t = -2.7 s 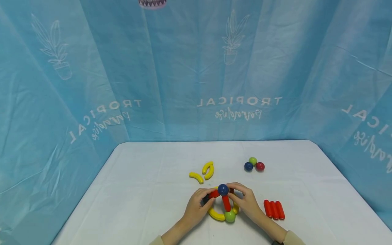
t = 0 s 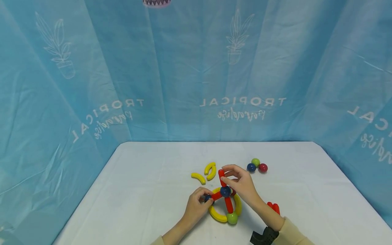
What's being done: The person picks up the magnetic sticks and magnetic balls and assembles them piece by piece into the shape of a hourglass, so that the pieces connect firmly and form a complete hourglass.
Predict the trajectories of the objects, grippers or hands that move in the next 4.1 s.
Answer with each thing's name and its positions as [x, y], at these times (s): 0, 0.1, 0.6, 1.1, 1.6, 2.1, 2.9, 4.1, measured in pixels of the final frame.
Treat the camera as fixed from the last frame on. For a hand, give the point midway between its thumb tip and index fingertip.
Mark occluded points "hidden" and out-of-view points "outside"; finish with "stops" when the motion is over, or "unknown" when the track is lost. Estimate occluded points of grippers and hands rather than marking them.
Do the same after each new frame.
red magnetic stick: [276, 209] [276, 209] [276, 209] [276, 209] [277, 213] [280, 214] [237, 182] [235, 185]
right hand: [218, 172] [217, 173] [224, 171] [257, 181] [270, 203] [272, 203] [234, 177] [256, 161]

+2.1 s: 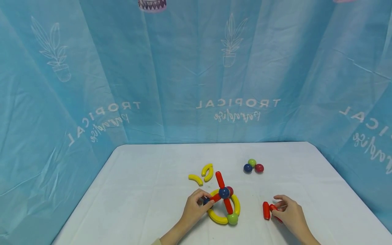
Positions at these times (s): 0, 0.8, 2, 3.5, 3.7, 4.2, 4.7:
red magnetic stick: [276, 213] [233, 182] [231, 185] stops
red magnetic ball: [259, 168] [259, 168] [258, 168] [219, 165] [216, 167] stops
left hand: [209, 198] [209, 198] [210, 197] [209, 197] [209, 197] [209, 195] [209, 170]
right hand: [268, 203] [230, 177] [252, 161] [216, 163] [213, 165] [212, 167] [228, 155]

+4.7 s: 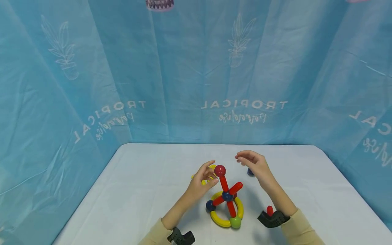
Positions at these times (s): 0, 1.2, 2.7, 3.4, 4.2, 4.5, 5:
red magnetic ball: [220, 171] [217, 172] [215, 175] stops
dark blue magnetic ball: [251, 172] [247, 167] [240, 174] stops
curved yellow magnetic stick: hidden hidden hidden [226, 176] [227, 157] [226, 163] [224, 166]
right hand: [232, 157] [241, 166] [214, 170] [222, 173] [225, 158] [225, 162] [222, 164]

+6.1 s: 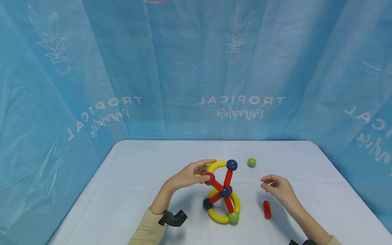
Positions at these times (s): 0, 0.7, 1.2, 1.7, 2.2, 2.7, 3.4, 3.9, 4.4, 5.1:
red magnetic stick: [267, 210] [258, 199] [234, 186] [231, 189] stops
green magnetic ball: [252, 163] [252, 163] [252, 163] [252, 163] [252, 163] [252, 164] [251, 160] [236, 183] stops
right hand: [256, 181] [252, 192] [229, 182] [229, 179] [245, 156] [247, 163] [245, 159] [228, 180] [230, 177] [218, 165]

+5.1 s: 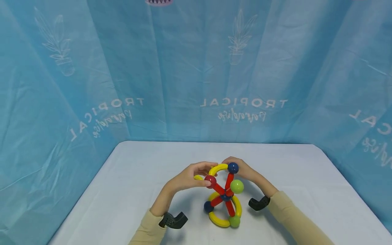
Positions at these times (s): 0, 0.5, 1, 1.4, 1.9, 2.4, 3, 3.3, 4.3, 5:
curved yellow magnetic stick: hidden hidden hidden hidden [247, 172] [252, 169] [245, 171] [247, 173] [245, 180] [246, 180]
left hand: [211, 173] [211, 173] [211, 173] [211, 173] [211, 173] [212, 173] [212, 173] [212, 173] [211, 168] [197, 178]
right hand: [219, 167] [206, 171] [211, 169] unknown

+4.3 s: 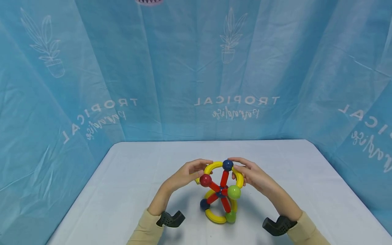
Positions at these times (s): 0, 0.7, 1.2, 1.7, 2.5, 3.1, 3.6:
red magnetic ball: [206, 180] [205, 179] [205, 179] [205, 179] [205, 179] [203, 176] [202, 170]
green magnetic ball: [234, 193] [234, 193] [234, 193] [234, 193] [234, 193] [231, 199] [223, 197]
curved yellow magnetic stick: [239, 177] [240, 177] [240, 177] [240, 177] [239, 178] [239, 182] [235, 184]
curved yellow magnetic stick: [198, 180] [196, 178] [189, 180] [190, 188] [215, 196] [210, 193] [205, 187]
left hand: [206, 166] [193, 177] [186, 176] [189, 183] [211, 191] [202, 182] [199, 170]

